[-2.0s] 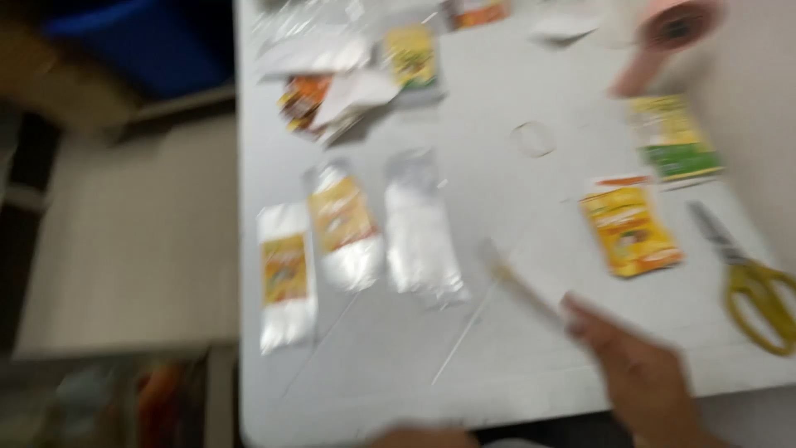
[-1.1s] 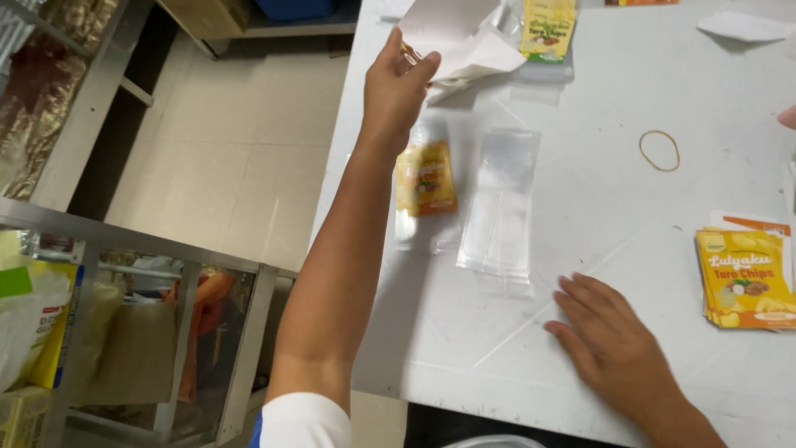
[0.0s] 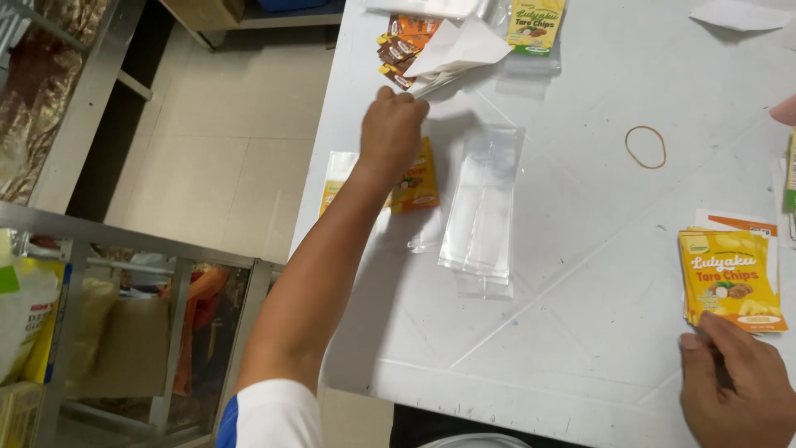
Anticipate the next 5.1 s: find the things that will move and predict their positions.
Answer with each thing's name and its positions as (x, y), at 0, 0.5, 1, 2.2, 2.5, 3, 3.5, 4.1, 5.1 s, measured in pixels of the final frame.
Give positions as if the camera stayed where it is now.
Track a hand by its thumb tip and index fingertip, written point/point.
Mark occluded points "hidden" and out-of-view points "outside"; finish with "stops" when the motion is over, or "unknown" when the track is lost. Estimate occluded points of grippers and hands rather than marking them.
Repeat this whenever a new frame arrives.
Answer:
yellow taro chips label: (734, 280) (734, 280) (726, 281) (711, 297) (595, 340) (580, 334) (582, 326) (585, 325) (605, 306)
clear plastic bag: (483, 202) (483, 202) (477, 212) (573, 276) stops
white backing paper: (432, 82) (427, 51) (414, 68) hidden hidden hidden hidden hidden hidden
left hand: (396, 130)/(410, 126) (464, 121)/(462, 84) (455, 281)/(479, 260) (610, 362)/(595, 322) (585, 336)/(593, 329) (614, 339)/(575, 349) (615, 344)/(577, 345) (613, 341)/(574, 341) (629, 328)/(605, 310)
right hand: (690, 334)/(707, 321) (699, 334)/(710, 322) (724, 307)/(770, 312) (726, 327)/(746, 331) (622, 354)/(635, 334) (626, 351)/(651, 342) (629, 355)/(659, 351) (628, 353)/(656, 357) (651, 347)/(698, 344)

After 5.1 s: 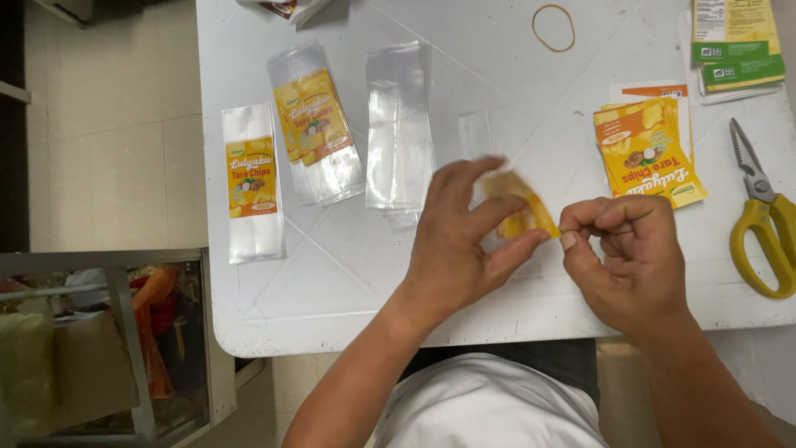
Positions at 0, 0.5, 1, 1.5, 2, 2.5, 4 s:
yellow taro chips label: (520, 210) (535, 191) (544, 206) (517, 239) (501, 207) (501, 188) (500, 186)
left hand: (538, 226)/(514, 213) (544, 232)/(549, 226) (538, 232)/(544, 233) (508, 224)/(511, 218) (486, 207)/(472, 142) (490, 202)/(491, 199) (492, 208)/(489, 190)
right hand: (570, 240)/(609, 226) (563, 230)/(597, 230) (573, 225)/(603, 228) (520, 263)/(512, 243) (513, 210)/(524, 212) (516, 201)/(538, 201) (521, 200)/(537, 202)

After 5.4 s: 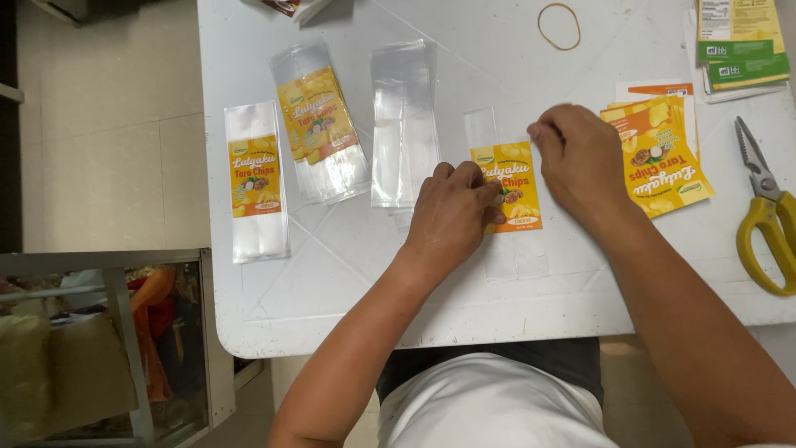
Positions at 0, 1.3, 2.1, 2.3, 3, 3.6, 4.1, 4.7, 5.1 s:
yellow taro chips label: (507, 187) (509, 182) (524, 250) (527, 258) (310, 119) stops
yellow taro chips label: (659, 159) (659, 159) (659, 159) (659, 159) (659, 159) (659, 159) (662, 162) (681, 189) (576, 221)
clear plastic bag: (506, 193) (503, 205) (516, 278) (517, 281) (308, 129) (314, 122) stops
clear plastic bag: (404, 126) (404, 126) (404, 126) (404, 126) (404, 126) (404, 126) (406, 130) (511, 201) (520, 182)
white backing paper: hidden hidden (454, 383) (413, 372) (138, 151) outside outside hidden hidden
left hand: (496, 211)/(498, 190) (465, 240)/(460, 215) (422, 376)/(418, 376) (389, 371)/(384, 376) (130, 185)/(135, 184) (405, 162)/(398, 105) (387, 208)/(394, 207) (536, 275)/(542, 261) (553, 247)/(526, 221)
right hand: (534, 129)/(538, 132) (519, 168)/(515, 156) (500, 378)/(503, 282) (553, 343)/(526, 296) (334, 221)/(332, 150) (635, 208)/(647, 186) (667, 169)/(711, 138) (703, 175)/(726, 176) (593, 216)/(613, 214)

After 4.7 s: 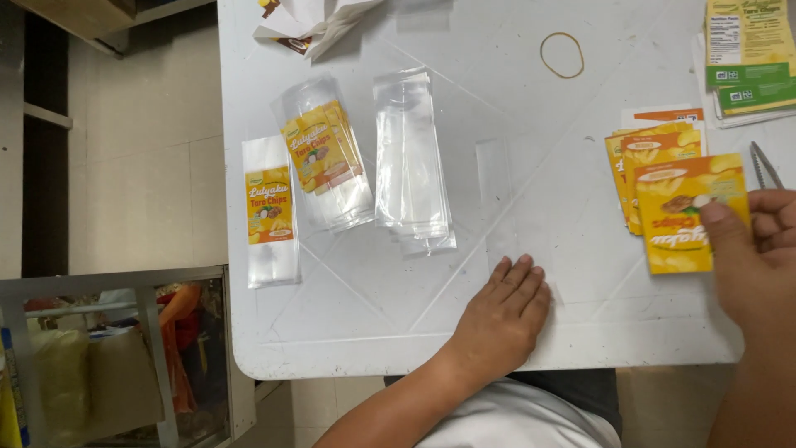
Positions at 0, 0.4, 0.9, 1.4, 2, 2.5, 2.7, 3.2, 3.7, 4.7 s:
yellow taro chips label: (692, 214) (580, 248) (552, 275) (514, 262) (514, 258) (512, 249) (512, 248) (512, 245) (513, 242) (515, 255)
left hand: (539, 303)/(545, 289) (552, 278)/(525, 251) (506, 266)/(506, 270) (529, 259)/(513, 269) (543, 259)/(512, 270) (543, 252)/(515, 262) (544, 250)/(515, 260) (544, 245)/(513, 258) (547, 247)/(517, 257) (545, 253)/(510, 262)
right hand: (714, 200)/(739, 201) (596, 244)/(616, 243) (572, 261)/(550, 240) (551, 268)/(554, 243) (560, 262)/(583, 252) (560, 259)/(584, 253) (560, 259)/(584, 254) (561, 253)/(584, 253) (564, 251)/(589, 246) (566, 257)/(598, 244)

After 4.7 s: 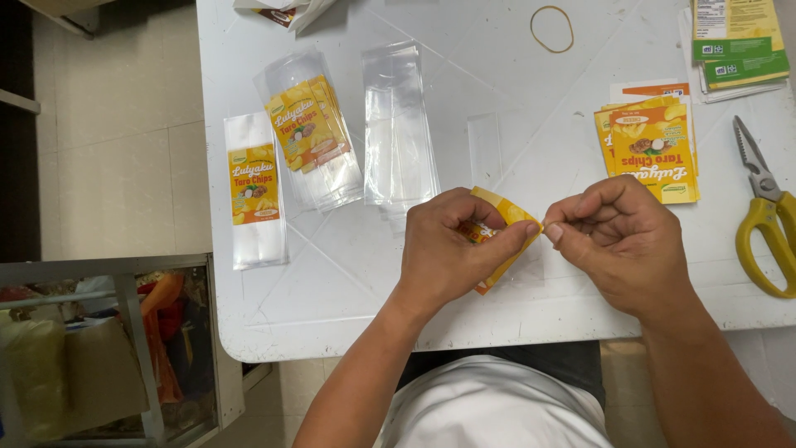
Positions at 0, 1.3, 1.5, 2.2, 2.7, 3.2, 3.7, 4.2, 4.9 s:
yellow taro chips label: (502, 230) (501, 216) (502, 216) (501, 214) (504, 208) (520, 181) (513, 185) (526, 258) (511, 208)
left hand: (533, 225)/(498, 236) (530, 223)/(495, 227) (531, 223)/(496, 228) (533, 223)/(498, 226) (536, 220)/(509, 206) (533, 225)/(537, 222) (528, 224)/(531, 225) (498, 223)/(501, 223) (490, 199)/(490, 156)
right hand: (553, 232)/(585, 218) (549, 227)/(566, 219) (549, 227)/(569, 218) (550, 231)/(584, 213) (555, 227)/(596, 209) (554, 222)/(602, 206) (549, 223)/(575, 222) (542, 245)/(522, 238) (522, 203)/(528, 209)

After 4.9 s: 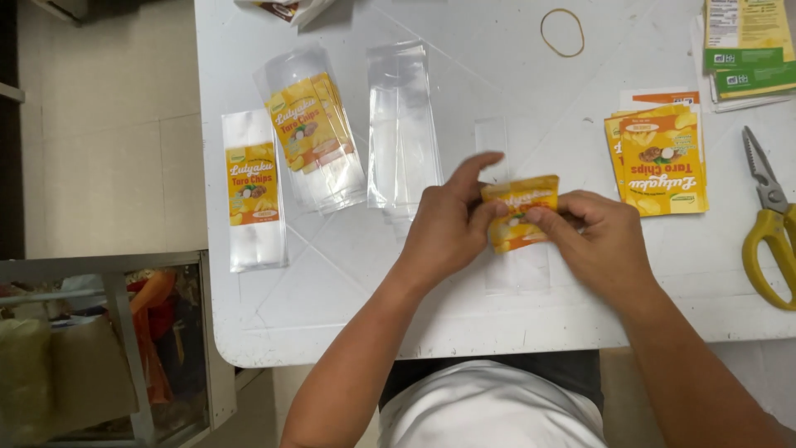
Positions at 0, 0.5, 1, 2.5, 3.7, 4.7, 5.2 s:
yellow taro chips label: (521, 213) (513, 196) stops
left hand: (500, 203)/(500, 159) (498, 205)/(494, 181) (502, 207)/(487, 208) (506, 215)/(485, 212) (507, 216)/(488, 211) (504, 221)/(498, 202) (503, 221)/(497, 202)
right hand: (532, 208)/(538, 214) (532, 213)/(554, 216) (532, 206)/(556, 212) (532, 209)/(557, 212) (532, 209)/(557, 212) (522, 159)/(555, 150) (552, 134)/(556, 140)

